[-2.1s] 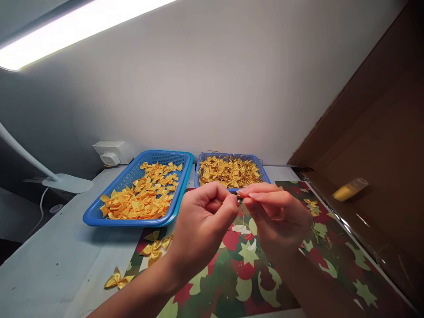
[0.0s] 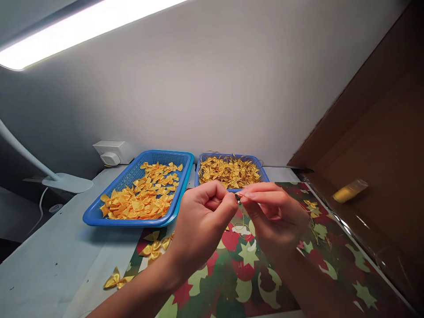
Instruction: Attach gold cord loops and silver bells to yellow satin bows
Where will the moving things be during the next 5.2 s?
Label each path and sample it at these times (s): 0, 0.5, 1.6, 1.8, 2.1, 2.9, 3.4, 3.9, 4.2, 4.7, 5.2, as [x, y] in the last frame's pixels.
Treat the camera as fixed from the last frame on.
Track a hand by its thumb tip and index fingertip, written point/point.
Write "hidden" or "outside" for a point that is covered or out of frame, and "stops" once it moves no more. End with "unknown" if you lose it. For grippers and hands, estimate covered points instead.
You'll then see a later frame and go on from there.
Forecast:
pink-handled thread snips: hidden hidden hidden hidden hidden hidden hidden hidden [279, 226] [277, 226] [260, 257]
thin yellow thread: [242, 211] [243, 211] [242, 211] [243, 210] [242, 210] [243, 210] [238, 202] [259, 214] [253, 232] [248, 252] [249, 252]
left hand: [239, 195]/[224, 215] [239, 195]/[222, 214] [237, 195]/[222, 214] [237, 194]/[222, 214] [236, 196]/[222, 214] [236, 194]/[223, 213] [230, 191]/[218, 206] [250, 209]/[233, 217] [249, 230]/[239, 238] [245, 244]/[241, 259] [250, 246]/[243, 264]
right hand: [242, 201]/[249, 201] [244, 200]/[250, 201] [243, 201]/[249, 201] [243, 200]/[248, 200] [242, 198]/[249, 196] [243, 197]/[247, 198] [239, 199]/[245, 198] [262, 222]/[262, 226] [278, 228]/[281, 225] [275, 230]/[275, 229] [262, 257]/[260, 261]

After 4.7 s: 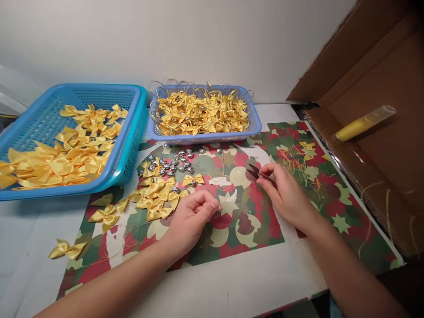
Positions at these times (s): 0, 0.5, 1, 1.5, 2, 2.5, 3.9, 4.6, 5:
pink-handled thread snips: [261, 175] [237, 210] [241, 203] [248, 181] [258, 181] stops
thin yellow thread: [221, 207] [222, 208] [224, 209] [222, 213] [220, 216] [223, 217] [231, 212] stops
left hand: [218, 199]/[214, 215] [223, 202]/[215, 220] [225, 205]/[219, 220] [215, 196]/[205, 210] [220, 203]/[207, 216] [217, 201]/[206, 219] [228, 213]/[222, 232] [231, 215]/[225, 236] [231, 215]/[228, 232]
right hand: [258, 179]/[258, 178] [237, 211]/[236, 214] [241, 207]/[240, 210] [244, 191]/[242, 184] [216, 224]/[220, 217] [224, 223]/[221, 225] [239, 210]/[235, 213] [235, 219]/[239, 226] [236, 216]/[239, 222]

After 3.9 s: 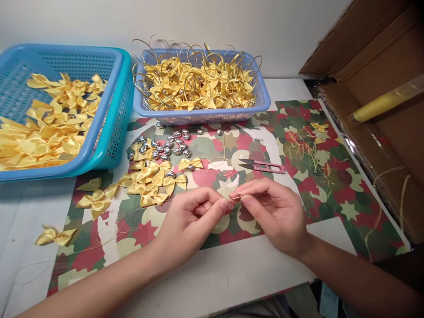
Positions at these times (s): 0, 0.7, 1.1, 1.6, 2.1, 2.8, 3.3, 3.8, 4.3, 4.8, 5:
left hand: [229, 199]/[222, 220] [232, 201]/[226, 223] [233, 201]/[229, 219] [227, 198]/[215, 216] [228, 202]/[217, 219] [224, 201]/[212, 217] [223, 203]/[211, 216] [223, 205]/[210, 216] [224, 203]/[219, 219] [228, 199]/[224, 216] [229, 200]/[223, 218]
right hand: [242, 197]/[237, 200] [237, 206]/[242, 214] [238, 202]/[242, 209] [234, 201]/[242, 204] [233, 200]/[243, 202] [233, 201]/[240, 204] [233, 200]/[239, 203] [234, 201]/[235, 207] [233, 202]/[236, 207] [238, 201]/[241, 206] [239, 201]/[243, 205]

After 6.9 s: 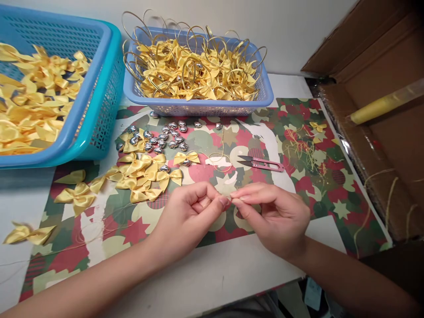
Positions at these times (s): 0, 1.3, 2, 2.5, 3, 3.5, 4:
left hand: [229, 198]/[214, 216] [229, 195]/[218, 214] [230, 197]/[223, 217] [232, 200]/[228, 219] [228, 192]/[223, 209] [227, 191]/[220, 208] [226, 190]/[213, 210]
right hand: [237, 200]/[238, 206] [237, 200]/[238, 207] [235, 202]/[240, 211] [238, 200]/[244, 207] [235, 196]/[244, 199] [231, 199]/[229, 199] [237, 195]/[238, 202]

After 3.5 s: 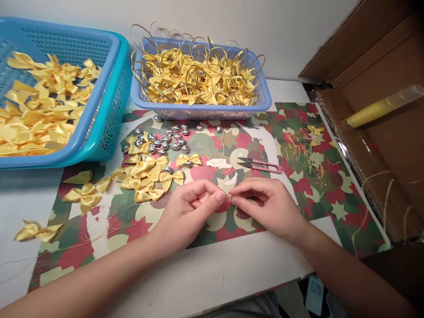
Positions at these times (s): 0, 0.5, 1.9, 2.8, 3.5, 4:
left hand: [227, 191]/[220, 208] [227, 190]/[214, 210] [230, 198]/[217, 214] stops
right hand: [231, 199]/[229, 199] [237, 195]/[238, 201] [239, 197]/[237, 204] stops

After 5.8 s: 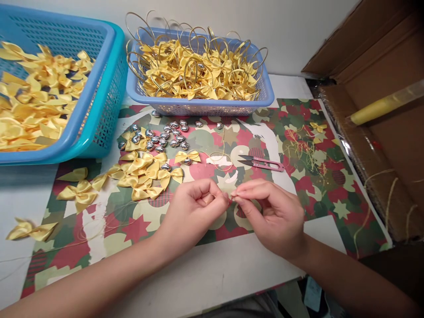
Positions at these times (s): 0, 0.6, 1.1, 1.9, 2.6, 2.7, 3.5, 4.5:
left hand: [229, 195]/[215, 211] [229, 198]/[217, 212] [230, 194]/[222, 211] stops

